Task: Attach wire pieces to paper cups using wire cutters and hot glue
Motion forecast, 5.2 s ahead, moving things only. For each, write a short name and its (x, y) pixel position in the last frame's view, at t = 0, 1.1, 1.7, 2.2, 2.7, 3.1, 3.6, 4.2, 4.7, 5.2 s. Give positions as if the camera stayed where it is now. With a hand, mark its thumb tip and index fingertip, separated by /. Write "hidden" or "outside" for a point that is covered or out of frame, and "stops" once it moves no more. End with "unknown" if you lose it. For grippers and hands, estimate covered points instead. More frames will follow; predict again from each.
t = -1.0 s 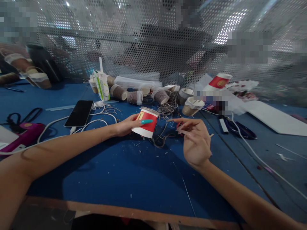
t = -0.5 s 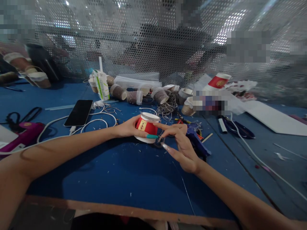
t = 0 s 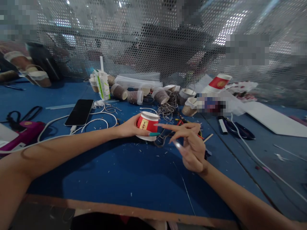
red and white paper cup: (148, 125) (149, 126) (149, 125) (148, 126) (146, 119) (144, 117) (145, 119) (147, 121) stops
blue hot glue gun: (199, 141) (199, 141) (199, 141) (199, 141) (199, 141) (192, 132) (195, 117) (185, 130) (180, 131) hidden
left hand: (152, 135)/(153, 120) (154, 135)/(152, 120) (152, 133)/(152, 118) (152, 136)/(152, 121) (148, 122)/(150, 114) (147, 121)/(149, 115) (149, 124)/(150, 115) (153, 131)/(151, 117) stops
right hand: (174, 143)/(168, 141) (166, 146)/(162, 142) (166, 150)/(161, 145) (159, 188)/(137, 178) (192, 172)/(188, 160) (187, 143)/(196, 136) (187, 123)/(191, 121) (172, 134)/(170, 133) (170, 132)/(173, 139) unknown

